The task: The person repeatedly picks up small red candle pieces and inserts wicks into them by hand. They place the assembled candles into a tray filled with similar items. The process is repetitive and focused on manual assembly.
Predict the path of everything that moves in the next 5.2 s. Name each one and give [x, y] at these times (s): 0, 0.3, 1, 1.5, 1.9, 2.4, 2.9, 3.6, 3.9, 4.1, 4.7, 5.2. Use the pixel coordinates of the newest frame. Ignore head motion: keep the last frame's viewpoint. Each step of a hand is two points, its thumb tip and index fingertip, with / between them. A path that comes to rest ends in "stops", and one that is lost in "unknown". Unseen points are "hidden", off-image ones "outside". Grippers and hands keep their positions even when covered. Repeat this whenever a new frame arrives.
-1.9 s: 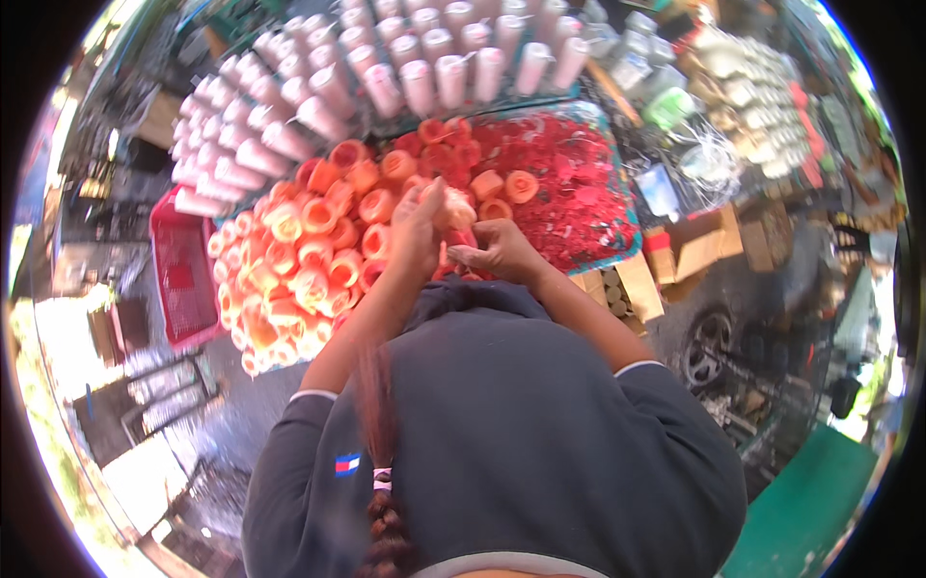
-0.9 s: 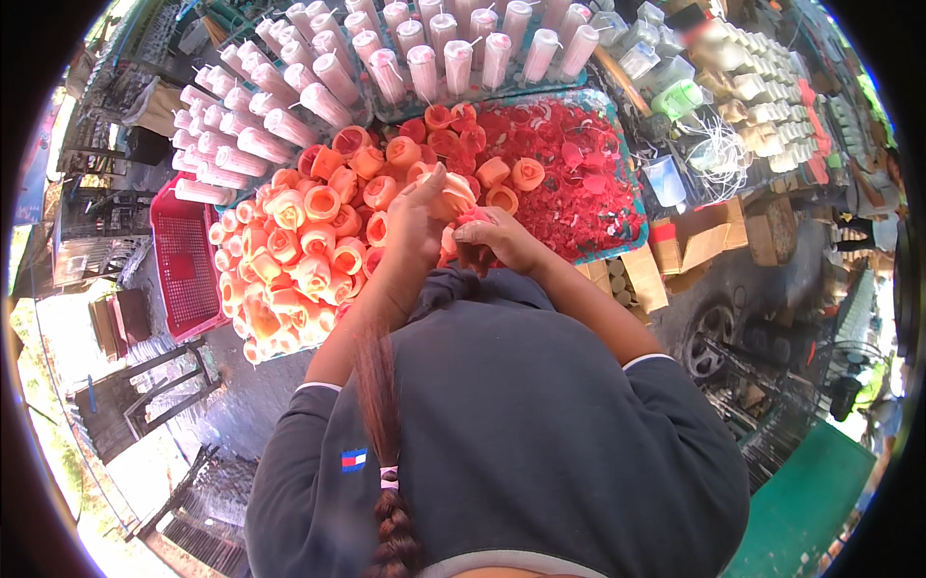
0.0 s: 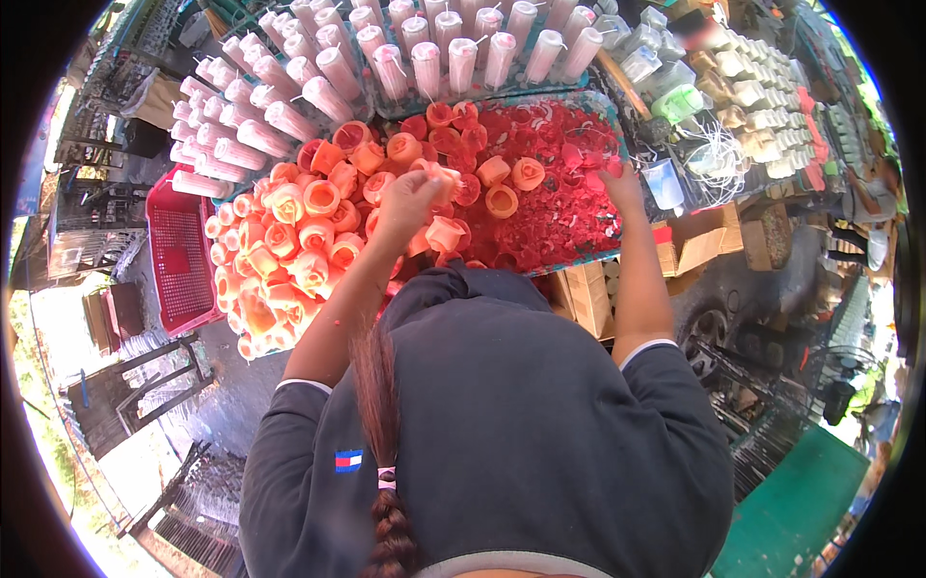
orange rose mold 1: [440, 181] [402, 149] [402, 149] [402, 149] hidden hidden hidden hidden hidden hidden hidden hidden
orange rose mold 2: [475, 137] [475, 137] [470, 133] [484, 145] [447, 142] [441, 127] [442, 144] [436, 151] [428, 148] [435, 150] [427, 140] [437, 152]
red rose candle 2: hidden hidden hidden hidden hidden hidden [445, 155] [433, 159] [427, 161] [438, 156] [430, 154] [446, 168]
left hand: [442, 177]/[446, 179] [487, 195]/[482, 190] [447, 203]/[441, 197] [434, 198]/[434, 193] [461, 155]/[437, 138] [434, 142]/[429, 126] [417, 139]/[429, 141] [410, 151]/[421, 140] [400, 136]/[416, 144] [422, 149]/[424, 141] [393, 129]/[411, 133] [403, 138]/[425, 134]
right hand: [598, 172]/[621, 164] [491, 224]/[484, 180] [448, 130]/[475, 109] [484, 135]/[481, 135] [454, 132]/[450, 116] [457, 129]/[440, 114] [462, 120]/[436, 131] [436, 154]/[433, 124] [453, 152]/[440, 133] [460, 128]/[438, 127] [453, 141]/[442, 129] [457, 143]/[440, 145]

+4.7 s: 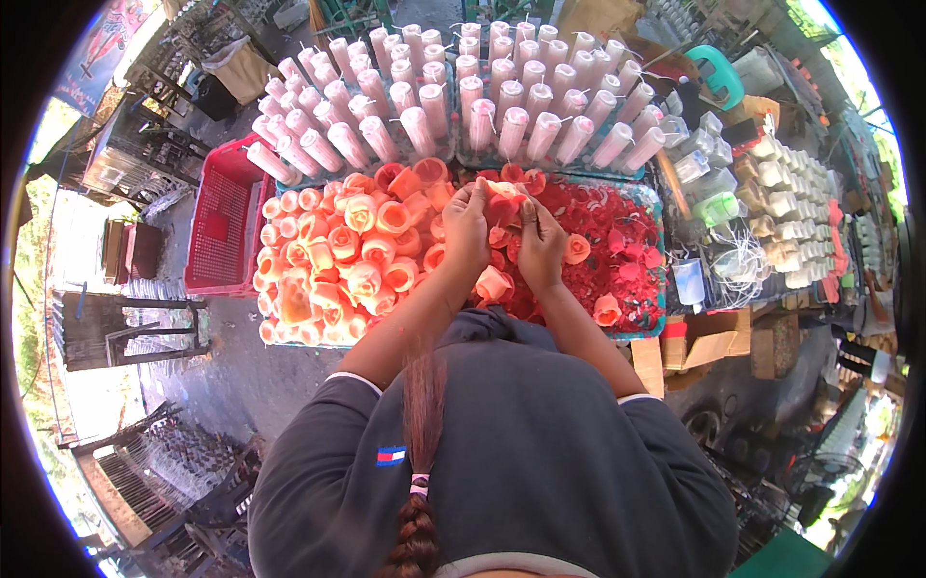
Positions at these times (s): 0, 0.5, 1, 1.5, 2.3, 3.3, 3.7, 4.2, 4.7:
orange rose mold 2: [502, 197] [504, 209] [508, 224] [497, 219] [493, 215] hidden hidden hidden hidden
red rose candle 2: [502, 210] [509, 225] [510, 244] [509, 249] [511, 254] hidden hidden hidden hidden
orange rose mold 3: [534, 181] [534, 181] [534, 181] [534, 181] [534, 181] [534, 181] [537, 181] [547, 194] [521, 196]
left hand: [477, 177]/[490, 186] [480, 188]/[499, 191] [491, 205]/[507, 215] [501, 210]/[495, 207] [461, 172]/[478, 179] [544, 284]/[540, 270] [518, 285]/[518, 267] [514, 244]/[506, 230] [513, 206]/[504, 184]
right hand: [526, 204]/[517, 190] [523, 205]/[508, 204] [516, 220]/[504, 221] [500, 252]/[485, 256] [499, 267]/[491, 269] [555, 237]/[558, 225] [535, 193]/[548, 172] [535, 205]/[552, 188] [526, 207]/[522, 185]

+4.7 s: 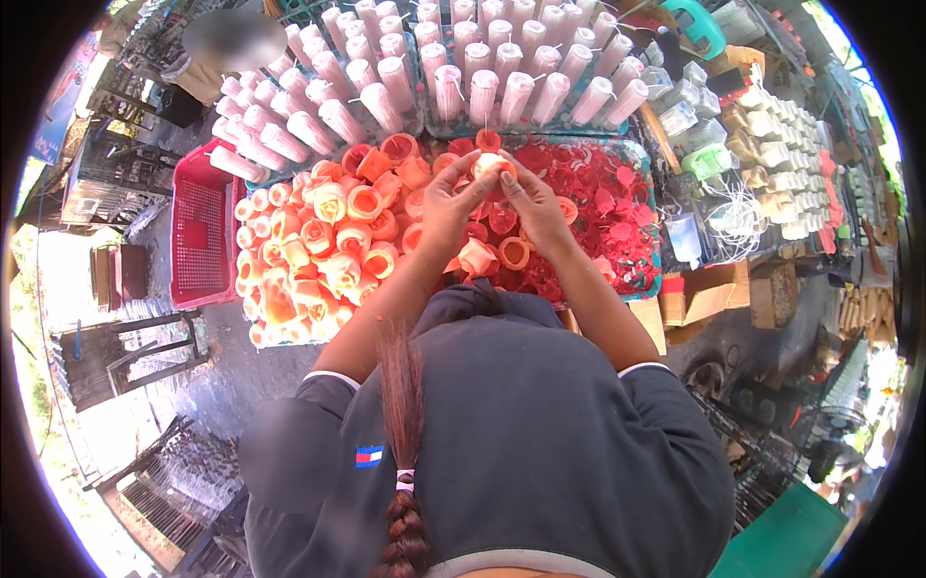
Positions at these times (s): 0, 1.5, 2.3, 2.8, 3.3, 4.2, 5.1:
orange rose mold 3: [493, 169] [481, 139] [471, 173] [464, 199] [476, 197] [484, 225] [396, 169]
red rose candle 3: hidden [494, 145] [490, 187] [475, 227] [498, 215] [495, 245] [606, 236]
left hand: [489, 176]/[478, 152] [443, 123]/[461, 125] [477, 175]/[475, 162] [455, 172]/[454, 167] [498, 198]/[480, 181] [480, 189]/[473, 194] [377, 142]/[373, 151]
right hand: [503, 175]/[498, 152] [516, 127]/[498, 126] [509, 159]/[487, 182] [459, 240]/[454, 227] [486, 229]/[509, 204] [462, 248]/[460, 220] [582, 248]/[595, 235]

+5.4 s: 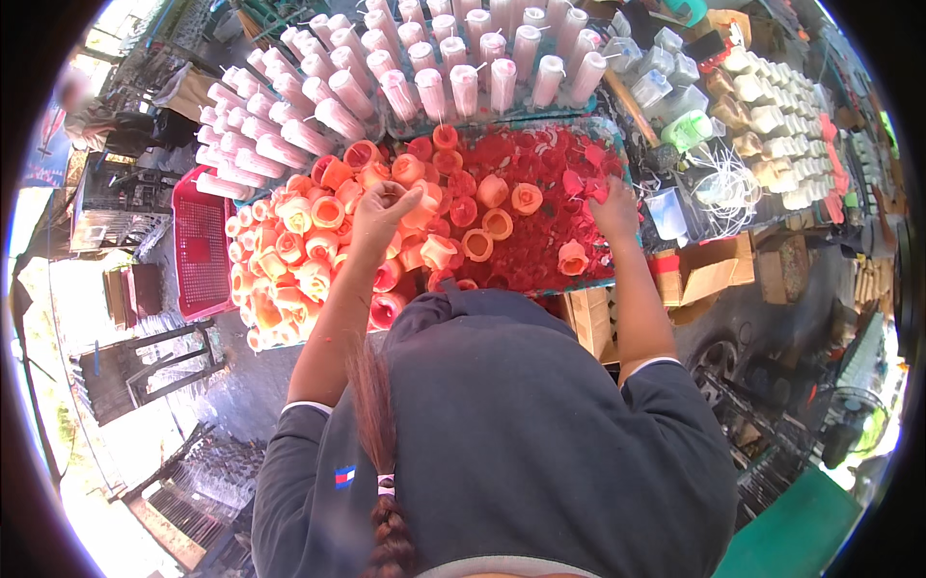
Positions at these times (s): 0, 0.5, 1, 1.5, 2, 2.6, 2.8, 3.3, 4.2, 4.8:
orange rose mold 4: [444, 137] [444, 137] [444, 137] [459, 133] [454, 182] [467, 184] [450, 178] [452, 145] [433, 160] [436, 169]
red rose candle 4: hidden hidden hidden hidden hidden [478, 191] [457, 183] [453, 153] [434, 176] [457, 184]
orange rose mold 6: [493, 191] [486, 183] [513, 159] [491, 133] stops
left hand: [415, 191]/[407, 192] [448, 194]/[445, 194] [424, 205]/[424, 204] [416, 210]/[416, 207] [471, 183]/[444, 164] [462, 182]/[462, 174] [448, 177]/[446, 168] [429, 154]/[430, 140] [412, 147]/[426, 144] [445, 169]/[438, 169]
right hand: [593, 201]/[607, 181] [474, 197]/[492, 166] [514, 176]/[518, 149] [459, 144]/[457, 130] [474, 177]/[458, 175] [492, 164]/[467, 172] [471, 170]/[450, 169] [463, 146]/[458, 128] [458, 144]/[445, 153] [467, 154]/[452, 181]

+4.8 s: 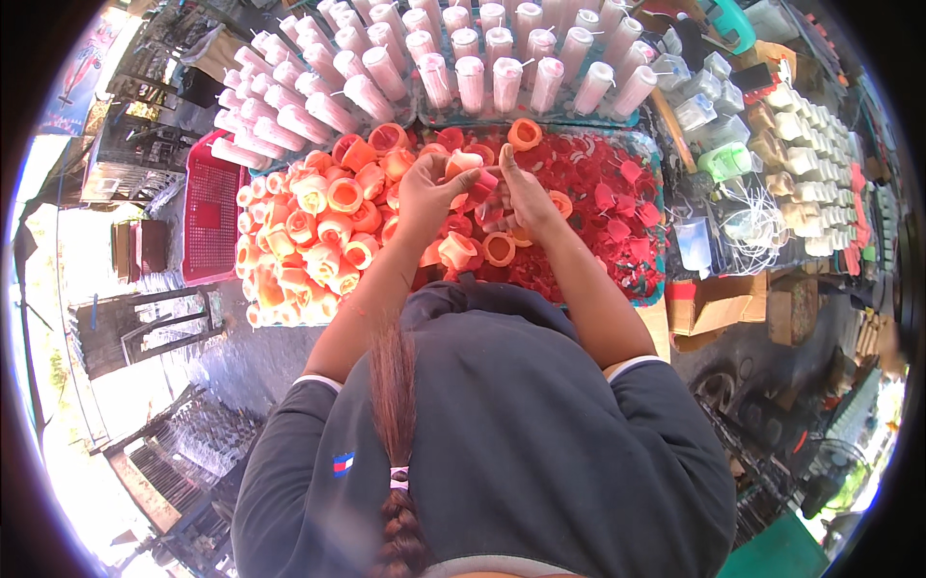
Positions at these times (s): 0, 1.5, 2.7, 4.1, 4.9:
orange rose mold 4: [463, 166] [488, 214] hidden hidden hidden
red rose candle 4: [482, 184] [485, 243] hidden hidden hidden
orange rose mold 5: [487, 212] [487, 212] [487, 212] [495, 224] [481, 183]
left hand: [471, 166]/[464, 165] [496, 218]/[485, 214] [514, 149]/[509, 157] [487, 204]/[477, 184] [475, 190]/[466, 170]
right hand: [497, 154]/[477, 179] [476, 267]/[452, 246] [514, 188]/[512, 144] [492, 241]/[494, 202] [505, 179]/[476, 174]

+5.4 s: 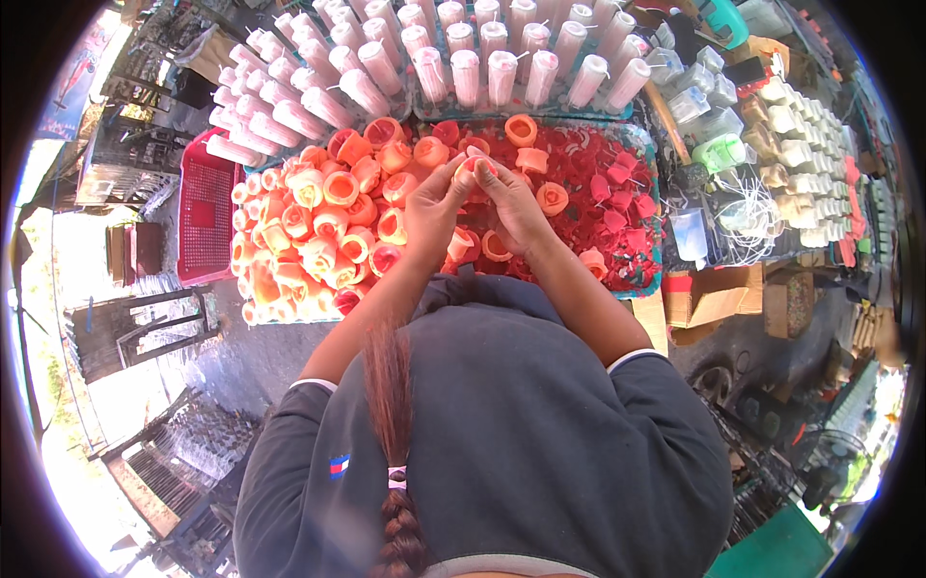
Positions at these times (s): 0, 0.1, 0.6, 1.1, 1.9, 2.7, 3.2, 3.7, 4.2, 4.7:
orange rose mold 5: [476, 169] [476, 174] [488, 171] [472, 162] [472, 152] [478, 176] [488, 191] [470, 183] [425, 127] hidden
red rose candle 5: [476, 178] [476, 177] [489, 181] [473, 169] [470, 164] [504, 188] [495, 217] [489, 222] [606, 183] hidden
left hand: [471, 175]/[468, 159] [479, 179]/[472, 158] [474, 168]/[475, 149] [466, 153]/[471, 147] [446, 134]/[458, 135] [479, 169]/[482, 165] [496, 190]/[487, 178] [446, 147]/[457, 156] [422, 108]/[425, 118] [504, 153]/[491, 137]
right hand: [484, 164]/[465, 154] [490, 164]/[471, 152] [519, 150]/[486, 142] [490, 152]/[478, 137] [497, 153]/[493, 138] [507, 162]/[491, 176] [488, 229]/[465, 227] [460, 229]/[456, 212] [597, 190]/[617, 174] [552, 159]/[560, 148]

